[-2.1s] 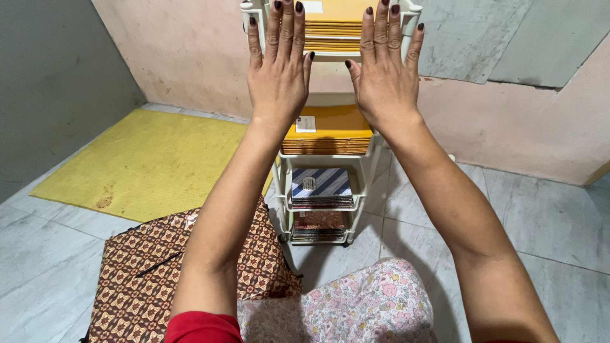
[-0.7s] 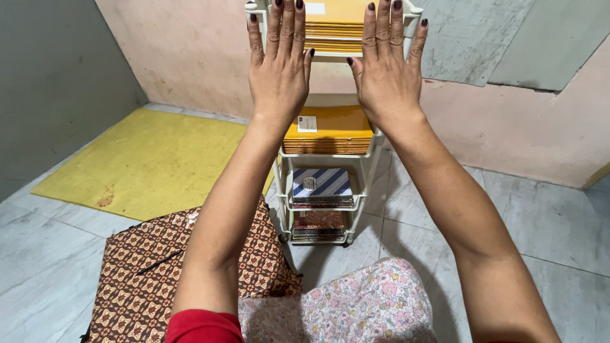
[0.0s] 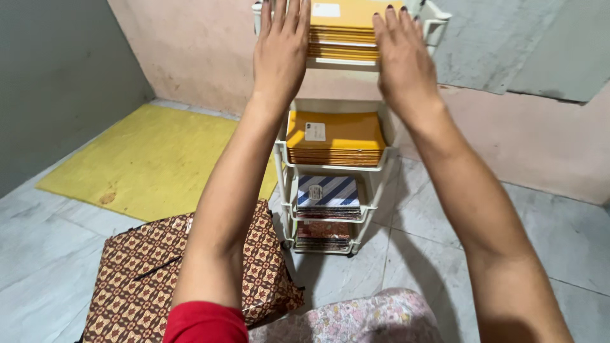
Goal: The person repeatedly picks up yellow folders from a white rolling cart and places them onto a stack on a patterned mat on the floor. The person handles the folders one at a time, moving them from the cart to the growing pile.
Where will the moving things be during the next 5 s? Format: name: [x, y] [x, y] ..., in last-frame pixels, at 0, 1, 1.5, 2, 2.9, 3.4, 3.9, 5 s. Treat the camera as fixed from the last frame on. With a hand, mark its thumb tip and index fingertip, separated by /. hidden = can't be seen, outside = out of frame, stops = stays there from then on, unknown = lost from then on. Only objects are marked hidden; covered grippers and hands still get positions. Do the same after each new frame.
yellow folder with white label: [351, 12] [342, 43] [339, 57] [323, 65] [242, 250] [245, 273] [244, 275] [250, 282]

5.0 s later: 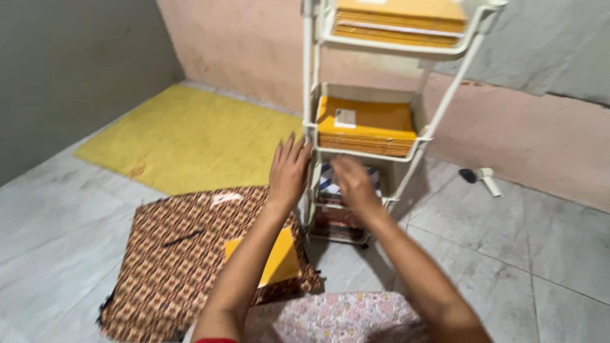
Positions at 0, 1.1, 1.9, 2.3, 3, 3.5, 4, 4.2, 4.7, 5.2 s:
yellow folder with white label: [400, 6] outside [329, 148] [265, 224] [258, 256] [257, 259] [257, 257] [274, 262] stops
left hand: [306, 161]/[308, 142] outside [273, 180]/[272, 164] [233, 254]/[232, 245] [233, 285]/[229, 282] [229, 286]/[225, 284] [245, 270]/[239, 253] [251, 266]/[247, 253] [309, 156]/[313, 135] [347, 21]/outside
right hand: [340, 176]/[331, 165] outside [367, 183]/[379, 167] [306, 237]/[306, 224] [299, 266]/[299, 255] [300, 269]/[300, 257] [291, 264]/[289, 256] [294, 262]/[292, 260] [341, 166]/[335, 155] [448, 43]/[435, 7]

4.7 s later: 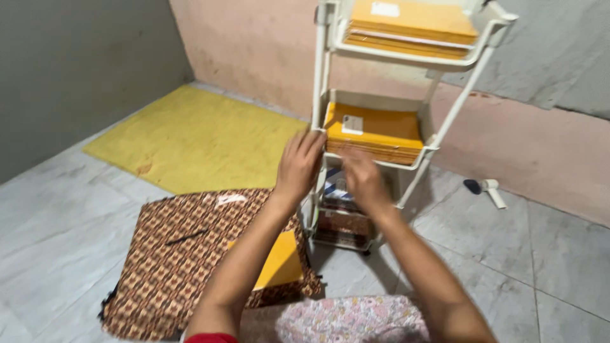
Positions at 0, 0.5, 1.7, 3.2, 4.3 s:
yellow folder with white label: [413, 18] [412, 11] [393, 95] [265, 257] [275, 266]
left hand: [316, 155]/[321, 134] [357, 26]/[367, 5] [321, 124]/[315, 100] [233, 282]/[227, 275] [275, 233]/[275, 219]
right hand: [347, 166]/[341, 155] [455, 48]/[443, 13] [419, 138]/[451, 124] [300, 267]/[302, 259] [301, 238]/[295, 231]

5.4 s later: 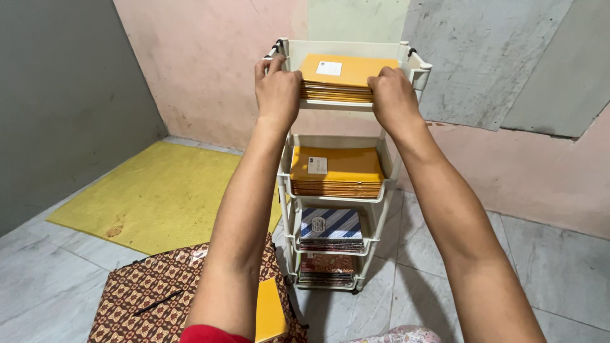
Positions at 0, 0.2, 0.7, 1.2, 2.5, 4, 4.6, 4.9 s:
yellow folder with white label: [348, 70] [338, 70] [325, 97] [274, 218] [249, 311] [260, 321] stops
yellow folder with white label: hidden hidden [389, 87] [389, 87] [389, 87] [389, 87] [347, 83] [334, 74]
left hand: [293, 82]/[297, 83] [292, 69]/[298, 68] [270, 116]/[265, 108] [227, 249]/[226, 236] outside/[209, 342] [308, 101]/[317, 80] [302, 82]/[306, 81] [285, 66]/[294, 58]
right hand: [378, 88]/[369, 82] [383, 83]/[372, 72] [359, 132]/[360, 121] [320, 242]/[323, 227] [290, 315]/[288, 301] [377, 102]/[365, 84] [388, 95]/[378, 88] [385, 79]/[373, 71]

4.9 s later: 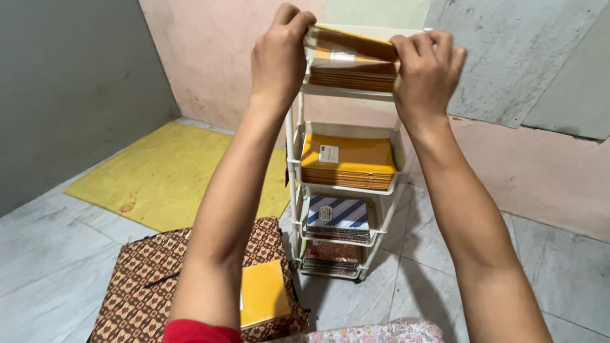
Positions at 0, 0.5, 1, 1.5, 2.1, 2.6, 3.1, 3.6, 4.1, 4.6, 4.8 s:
yellow folder with white label: [353, 41] [345, 122] [260, 228] [251, 281] [249, 289] [249, 287] [261, 296] stops
yellow folder with white label: [360, 57] [360, 57] [360, 57] [360, 57] [360, 57] [360, 57] [360, 57] [360, 57] [358, 71] [359, 66] [359, 61]
left hand: [300, 32]/[310, 24] [280, 149]/[283, 135] [217, 253]/[217, 241] [219, 313]/[215, 304] [218, 325]/[211, 317] [231, 305]/[228, 291] [270, 237]/[271, 223] [322, 102]/[333, 83] [323, 79]/[323, 78] [321, 70]/[323, 72] [318, 56]/[324, 53]
right hand: [408, 53]/[396, 43] [379, 159]/[404, 143] [306, 250]/[309, 233] [290, 291]/[290, 276] [287, 302]/[288, 287] [279, 298]/[274, 293] [297, 240]/[290, 231] [373, 119]/[366, 105] [394, 87]/[384, 70] [395, 83]/[390, 76] [402, 77]/[393, 62]

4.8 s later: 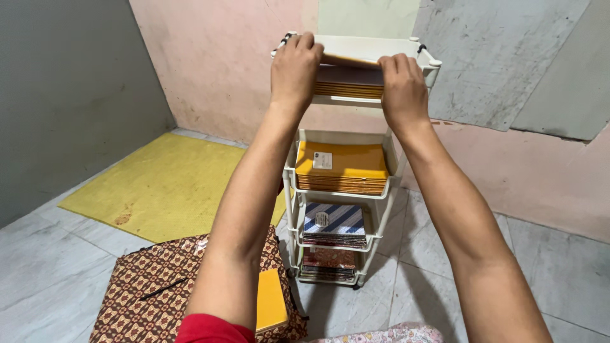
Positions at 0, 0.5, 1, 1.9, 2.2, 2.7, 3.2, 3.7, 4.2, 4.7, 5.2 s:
yellow folder with white label: [349, 60] [330, 95] [278, 203] [229, 306] [225, 307] [213, 313] [256, 315] stops
white sheet of paper: [376, 69] [376, 69] [376, 69] [376, 69] [376, 69] [376, 69] [376, 69] [376, 69] [342, 91] [334, 96] [291, 186]
left hand: [309, 57]/[315, 54] [286, 114]/[290, 103] [239, 220]/[237, 201] [219, 329]/[213, 320] [221, 329]/[213, 320] [220, 314]/[215, 307] [246, 293]/[245, 281] [299, 151]/[308, 133] [314, 89]/[318, 81] [304, 86]/[310, 86] [274, 173]/[288, 157]
right hand: [393, 75]/[382, 61] [382, 125]/[383, 116] [330, 226]/[342, 202] [290, 300]/[288, 289] [290, 304]/[289, 291] [284, 306]/[281, 296] [285, 287]/[278, 282] [349, 152]/[340, 143] [385, 92]/[376, 81] [387, 86]/[378, 82] [368, 175]/[371, 164]

